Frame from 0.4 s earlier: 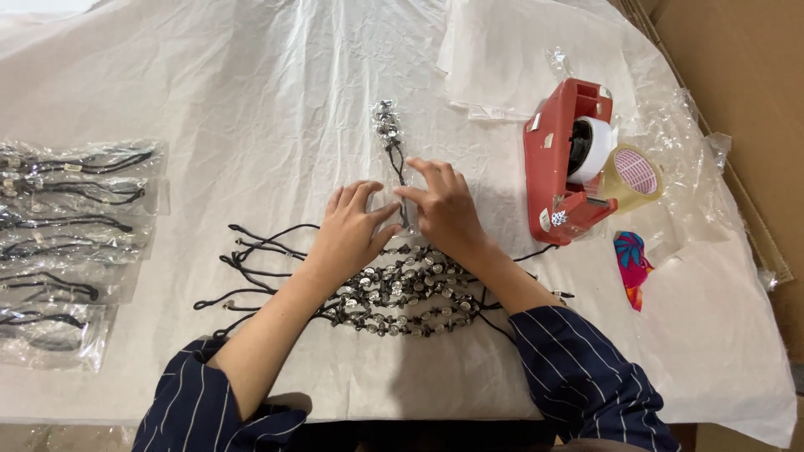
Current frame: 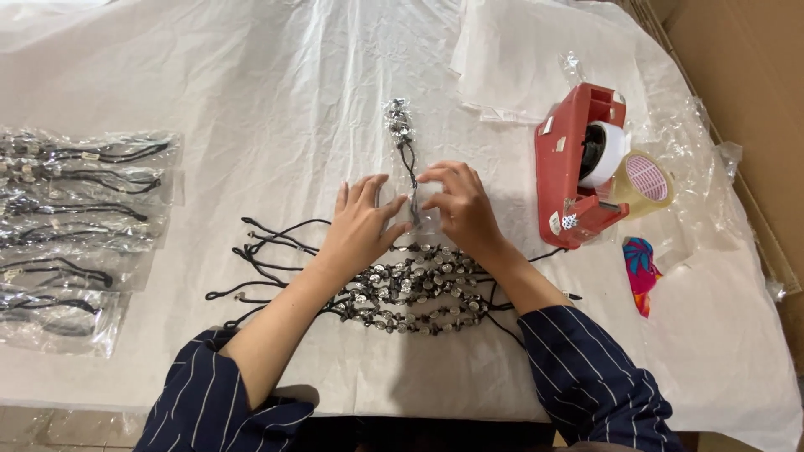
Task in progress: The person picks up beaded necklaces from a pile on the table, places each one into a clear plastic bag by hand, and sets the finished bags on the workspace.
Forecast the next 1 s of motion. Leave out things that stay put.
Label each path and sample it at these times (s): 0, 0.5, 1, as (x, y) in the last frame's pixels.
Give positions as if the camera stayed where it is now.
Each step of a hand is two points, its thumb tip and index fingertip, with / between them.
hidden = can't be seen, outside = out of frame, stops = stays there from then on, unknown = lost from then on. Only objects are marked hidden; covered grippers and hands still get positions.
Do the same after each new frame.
left hand: (410, 229)/(405, 201) (391, 201)/(390, 166) (393, 189)/(389, 179)
right hand: (439, 192)/(423, 209) (400, 231)/(400, 192) (476, 154)/(437, 166)

